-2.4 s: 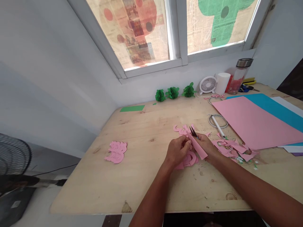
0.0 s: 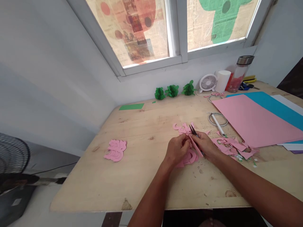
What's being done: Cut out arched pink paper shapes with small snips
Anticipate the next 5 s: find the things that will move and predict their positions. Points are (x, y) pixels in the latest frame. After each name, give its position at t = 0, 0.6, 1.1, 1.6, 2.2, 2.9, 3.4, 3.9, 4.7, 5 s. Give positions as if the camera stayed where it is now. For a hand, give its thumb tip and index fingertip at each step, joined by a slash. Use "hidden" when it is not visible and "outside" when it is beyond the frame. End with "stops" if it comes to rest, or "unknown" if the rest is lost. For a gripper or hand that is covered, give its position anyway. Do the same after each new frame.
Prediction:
folded pink paper piece: (195, 145) (195, 145) (194, 146) (194, 145) (194, 146) (193, 146) (192, 146) (191, 144) (187, 143) (184, 141)
left hand: (188, 141)/(190, 146) (188, 142)/(190, 146) (188, 142)/(190, 146) (187, 143)/(190, 146) (188, 142)/(190, 147) (188, 142)/(190, 146) (188, 142)/(189, 145) (186, 137)/(188, 140) (186, 136)/(185, 138) (183, 134)/(182, 136)

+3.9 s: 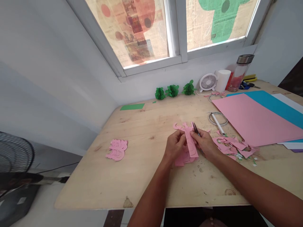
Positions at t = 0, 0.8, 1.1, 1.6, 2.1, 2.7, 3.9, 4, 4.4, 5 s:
small black snips: (195, 132) (195, 132) (193, 133) (193, 139) (193, 140) (192, 140) stops
folded pink paper piece: (191, 143) (187, 142) (184, 140) (184, 140) (184, 141) (185, 142) stops
left hand: (186, 136)/(188, 139) (186, 135)/(185, 137) (183, 133)/(182, 135) (183, 133)/(182, 135) (184, 134)/(183, 136) (185, 134)/(184, 137) stops

